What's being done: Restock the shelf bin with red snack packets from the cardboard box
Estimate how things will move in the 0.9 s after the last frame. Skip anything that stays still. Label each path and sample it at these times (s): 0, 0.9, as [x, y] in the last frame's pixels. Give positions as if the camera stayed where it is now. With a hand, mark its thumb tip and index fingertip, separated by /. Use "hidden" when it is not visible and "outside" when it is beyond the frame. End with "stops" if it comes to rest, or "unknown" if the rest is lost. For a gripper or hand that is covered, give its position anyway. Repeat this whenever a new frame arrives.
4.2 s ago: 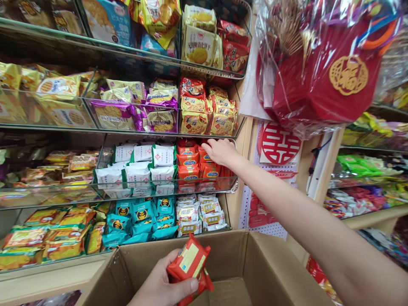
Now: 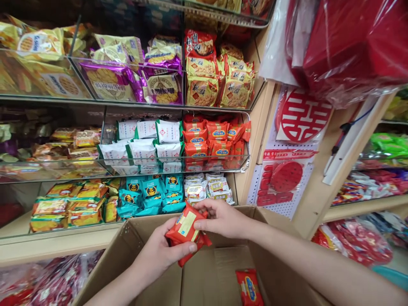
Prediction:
bunch of red snack packets: [187, 229] [186, 244]
left hand: [197, 243]/[195, 224] [194, 226]/[197, 222]
right hand: [194, 228]/[190, 216] [210, 230]/[200, 217]

